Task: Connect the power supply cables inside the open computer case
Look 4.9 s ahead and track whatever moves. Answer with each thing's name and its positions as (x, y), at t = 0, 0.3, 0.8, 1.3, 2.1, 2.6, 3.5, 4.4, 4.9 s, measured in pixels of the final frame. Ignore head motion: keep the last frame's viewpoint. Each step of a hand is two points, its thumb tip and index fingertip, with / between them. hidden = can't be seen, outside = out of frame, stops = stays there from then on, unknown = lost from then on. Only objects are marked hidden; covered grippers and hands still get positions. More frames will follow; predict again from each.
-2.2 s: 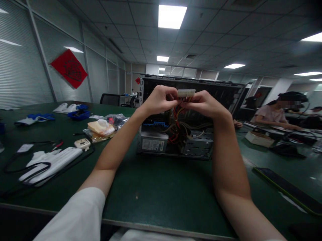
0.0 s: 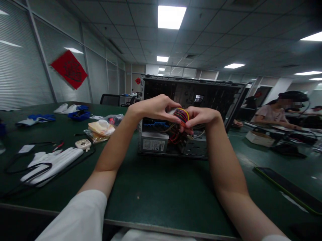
white ATX power connector with multicolored wires: (180, 115) (178, 116) (153, 110) (153, 113) (152, 115) (155, 117) (163, 121) (172, 120) (170, 121)
left hand: (179, 122)/(179, 117) (174, 123)/(171, 119) (166, 95)/(166, 88) (165, 92)/(160, 92) (168, 95)/(164, 96) (173, 102)/(174, 104) (155, 120)/(158, 121) (173, 123)/(173, 123) (170, 125)/(173, 124)
right hand: (186, 128)/(182, 132) (186, 122)/(183, 125) (155, 115)/(159, 119) (154, 115)/(157, 116) (153, 112)/(154, 113) (156, 106)/(154, 102) (175, 107)/(181, 116) (176, 126)/(172, 128) (171, 128)/(171, 128)

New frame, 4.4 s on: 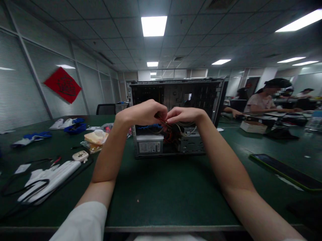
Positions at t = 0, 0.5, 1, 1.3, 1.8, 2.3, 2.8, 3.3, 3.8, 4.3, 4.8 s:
white ATX power connector with multicolored wires: (163, 120) (161, 122) (160, 125) (167, 123) (182, 120) (148, 110) (148, 116) (145, 118) hidden hidden hidden
left hand: (163, 123)/(164, 124) (161, 125)/(163, 124) (157, 135)/(168, 123) (164, 133)/(174, 119) (185, 135)/(194, 116) (132, 116)/(136, 105) (130, 118)/(136, 111) (132, 119)/(138, 111) (151, 124)/(154, 120) (160, 121)/(152, 124) (153, 123)/(155, 125)
right hand: (166, 126)/(164, 128) (163, 129)/(163, 129) (178, 125)/(176, 132) (175, 136)/(172, 141) (173, 131)/(168, 134) (148, 118)/(152, 120) (147, 116)/(149, 117) (146, 115)/(147, 117) (142, 115)/(141, 117) unknown

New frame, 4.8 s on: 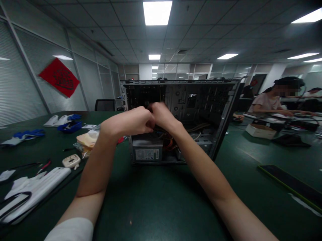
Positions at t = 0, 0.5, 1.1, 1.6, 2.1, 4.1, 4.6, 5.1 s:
white ATX power connector with multicolored wires: hidden (157, 129) (165, 125) (161, 122) (167, 120) (165, 104) (163, 102) (147, 118)
left hand: (151, 130)/(153, 132) (150, 132)/(152, 131) (169, 122)/(165, 122) (162, 134)/(172, 119) (172, 145)/(175, 128) (172, 119)/(170, 122) (172, 115)/(176, 107) (129, 139)/(131, 135)
right hand: (146, 113)/(147, 116) (167, 120)/(169, 124) (166, 118)/(161, 132) (167, 144)/(169, 144) (171, 139)/(166, 143) unknown

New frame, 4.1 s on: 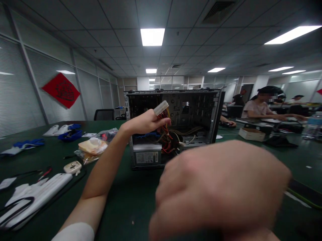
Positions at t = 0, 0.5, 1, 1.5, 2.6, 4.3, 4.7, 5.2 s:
white ATX power connector with multicolored wires: (162, 110) (160, 108) (147, 123) (144, 126) (145, 126) hidden (156, 134) (145, 120)
left hand: (169, 122)/(167, 125) (168, 118)/(172, 112) (133, 137)/(134, 136) (131, 132)/(127, 133) (133, 131)/(132, 133) (146, 129)/(151, 132) (148, 132)/(152, 134) (170, 139)/(168, 137)

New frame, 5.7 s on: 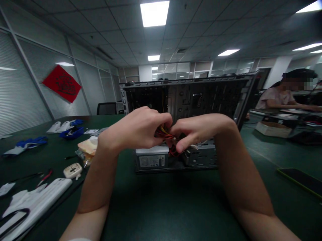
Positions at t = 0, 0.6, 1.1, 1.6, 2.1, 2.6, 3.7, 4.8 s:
white ATX power connector with multicolored wires: (163, 132) (158, 129) (167, 126) (172, 125) (169, 120) (175, 122) (165, 119) (179, 113)
left hand: (163, 136)/(164, 132) (153, 136)/(164, 126) (165, 131)/(171, 125) (170, 127)/(174, 124) (170, 123)/(177, 122) (173, 127)/(186, 123) (162, 121)/(174, 110) (177, 125)/(184, 121)
right hand: (171, 153)/(176, 148) (173, 152)/(180, 154) (173, 151)/(185, 152) (175, 152)/(187, 152) (174, 149)/(189, 149) (179, 147)/(188, 144) (170, 137)/(174, 142) (183, 134)/(181, 139)

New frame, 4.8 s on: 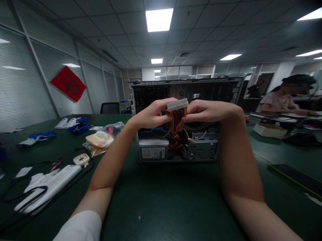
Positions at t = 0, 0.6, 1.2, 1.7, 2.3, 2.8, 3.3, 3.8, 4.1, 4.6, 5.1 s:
white ATX power connector with multicolored wires: (178, 108) (175, 109) (163, 100) (151, 117) (151, 117) (150, 118) (149, 119) (148, 119) (151, 120) (165, 129) (172, 128)
left hand: (175, 118)/(182, 115) (176, 123)/(185, 116) (165, 106)/(169, 99) (143, 94)/(143, 94) (143, 94)/(143, 99) (132, 96)/(126, 103) (131, 104)/(129, 108) (131, 97)/(128, 103) (145, 96)/(146, 99) (159, 130)/(162, 126) (168, 129)/(167, 130)
right hand: (181, 124)/(179, 131) (180, 123)/(182, 132) (165, 111)/(165, 117) (154, 118)/(157, 122) (152, 117)/(155, 118) (153, 117)/(154, 119) (150, 118)/(152, 120) (148, 116)/(151, 118) (153, 108)/(157, 113) (179, 102)/(187, 112) (173, 111)/(178, 117)

